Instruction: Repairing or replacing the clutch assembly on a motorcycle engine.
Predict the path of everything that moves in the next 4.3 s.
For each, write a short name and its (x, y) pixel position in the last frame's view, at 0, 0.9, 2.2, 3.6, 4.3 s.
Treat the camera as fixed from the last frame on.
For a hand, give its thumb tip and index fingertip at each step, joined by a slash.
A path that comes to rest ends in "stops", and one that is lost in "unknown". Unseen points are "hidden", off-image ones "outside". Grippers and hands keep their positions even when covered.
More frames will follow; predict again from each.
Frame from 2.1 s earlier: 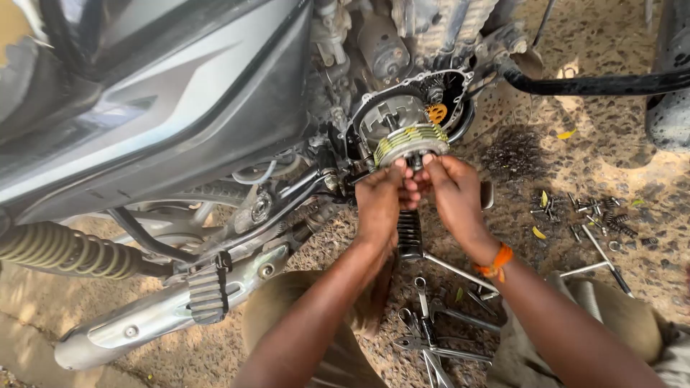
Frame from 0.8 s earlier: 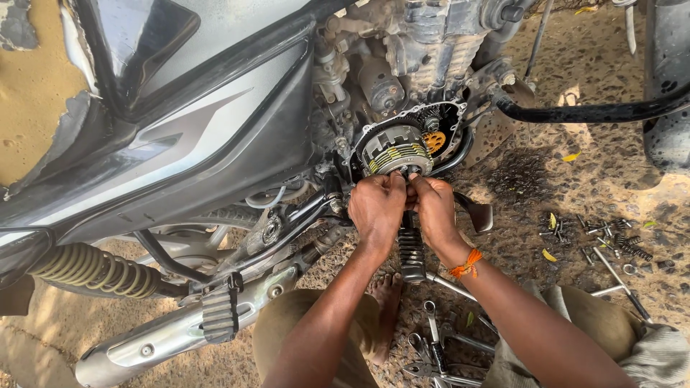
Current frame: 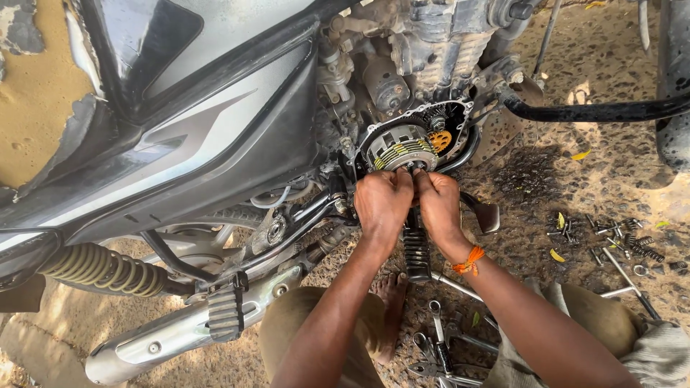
left hand: (403, 170)/(401, 195) (402, 175)/(408, 187) (396, 171)/(399, 191) (403, 174)/(410, 185) (417, 168)/(410, 190)
right hand: (417, 170)/(407, 191) (414, 175)/(404, 189) (416, 167)/(420, 192) (421, 163)/(418, 180) (409, 192)/(450, 148)

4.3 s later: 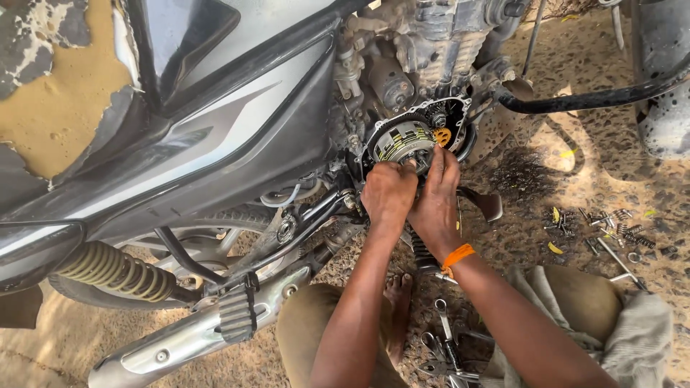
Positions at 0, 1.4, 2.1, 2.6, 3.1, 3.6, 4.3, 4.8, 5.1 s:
left hand: (412, 163)/(406, 185) (405, 167)/(406, 189) (415, 167)/(415, 178) (424, 168)/(412, 191) (433, 163)/(416, 180) (424, 162)/(409, 179) (413, 163)/(401, 178) (414, 160)/(403, 171) (414, 167)/(404, 180)
right hand: (405, 188)/(442, 144) (412, 187)/(435, 149) (429, 167)/(432, 176) (426, 162)/(423, 181) (428, 162)/(418, 170) (417, 178)/(428, 170) (407, 172)/(440, 134) (409, 170)/(440, 139) (415, 179)/(428, 139)

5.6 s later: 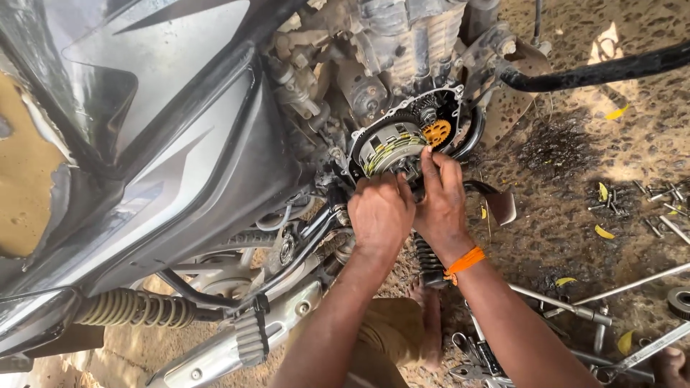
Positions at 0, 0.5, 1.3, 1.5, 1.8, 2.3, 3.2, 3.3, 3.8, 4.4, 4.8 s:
left hand: (400, 175)/(394, 191) (403, 169)/(398, 189) (400, 177)/(397, 205) (397, 179)/(398, 205) (400, 179)/(401, 205) (403, 180)/(409, 203) (395, 186)/(395, 195) (393, 179)/(403, 187) (400, 169)/(396, 189) (399, 164)/(394, 182) (403, 165)/(392, 183)
right hand: (402, 180)/(426, 145) (411, 180)/(423, 177) (416, 169)/(418, 190) (415, 164)/(424, 182) (417, 165)/(428, 182) (417, 170)/(423, 187) (408, 171)/(415, 179) (416, 163)/(417, 171) (412, 166)/(413, 186) (410, 184)/(438, 138) (408, 191)/(432, 135)

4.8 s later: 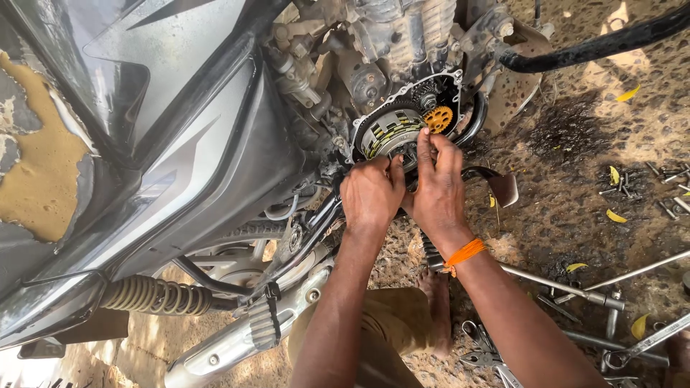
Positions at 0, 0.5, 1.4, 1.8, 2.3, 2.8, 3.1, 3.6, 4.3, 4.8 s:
left hand: (398, 158)/(388, 176) (398, 167)/(389, 184) (399, 163)/(390, 178) (395, 161)/(393, 184) (395, 162)/(392, 185) (394, 169)/(398, 192) (388, 157)/(390, 178) (402, 157)/(396, 183) (395, 160)/(392, 188) (400, 156)/(398, 181)
right hand: (405, 184)/(427, 128) (408, 175)/(408, 130) (398, 171)/(425, 130) (405, 159)/(415, 175) (405, 158)/(397, 172) (409, 152)/(419, 168) (401, 155)/(413, 171) (403, 168)/(404, 192) (408, 152)/(419, 171) (411, 145)/(408, 168)

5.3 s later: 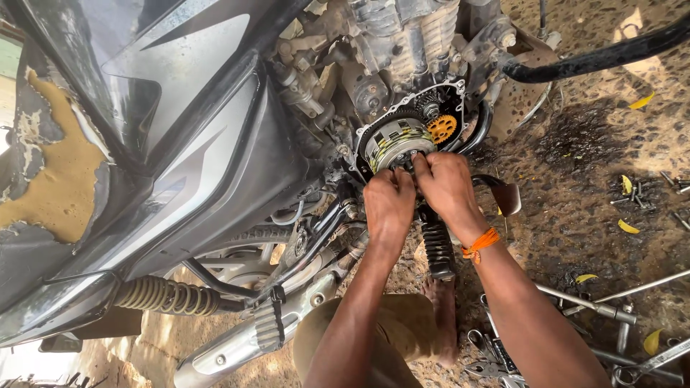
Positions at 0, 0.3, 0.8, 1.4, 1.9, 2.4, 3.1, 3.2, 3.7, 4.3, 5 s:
left hand: (400, 171)/(403, 188) (397, 179)/(405, 196) (397, 167)/(399, 190) (402, 166)/(388, 182) (408, 167)/(400, 180) (403, 166)/(394, 171) (402, 164)/(397, 182) (404, 163)/(403, 188) (409, 163)/(403, 177) (407, 167)/(404, 185) (423, 161)/(413, 175)
right hand: (416, 156)/(425, 179) (409, 157)/(424, 175) (413, 172)/(434, 139) (405, 178)/(432, 134) (408, 166)/(437, 152) (403, 178)/(425, 137) (401, 176)/(416, 136) (404, 177)/(424, 136) (405, 184)/(430, 143) (409, 177)/(424, 141) (414, 184)/(423, 170)

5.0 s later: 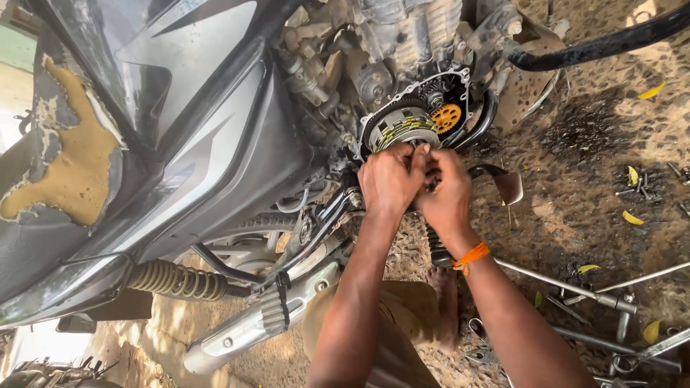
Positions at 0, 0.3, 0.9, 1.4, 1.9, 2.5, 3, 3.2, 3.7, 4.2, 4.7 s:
clutch hub with yellow-green plate stack: (408, 136) (406, 139) (416, 146) (427, 153) (448, 162) (452, 165) (452, 158) (452, 160) (449, 156) (444, 156) (452, 148)
left hand: (424, 148)/(414, 162) (420, 157)/(416, 153) (410, 169)/(422, 172) (439, 170)/(446, 168) (449, 179)/(462, 187) (460, 183)/(468, 189) (442, 179)/(454, 186) (441, 182)/(454, 186) (455, 177)/(466, 182) (449, 175)/(456, 178) (436, 172)/(447, 180)
right hand: (414, 172)/(424, 157) (414, 147)/(419, 169) (425, 151)/(424, 155) (430, 156)/(433, 160) (456, 169)/(458, 177) (454, 167)/(470, 181) (474, 159)/(473, 172) (475, 159)/(473, 167) (459, 160)/(462, 175) (454, 159)/(460, 173) (477, 154)/(475, 166)

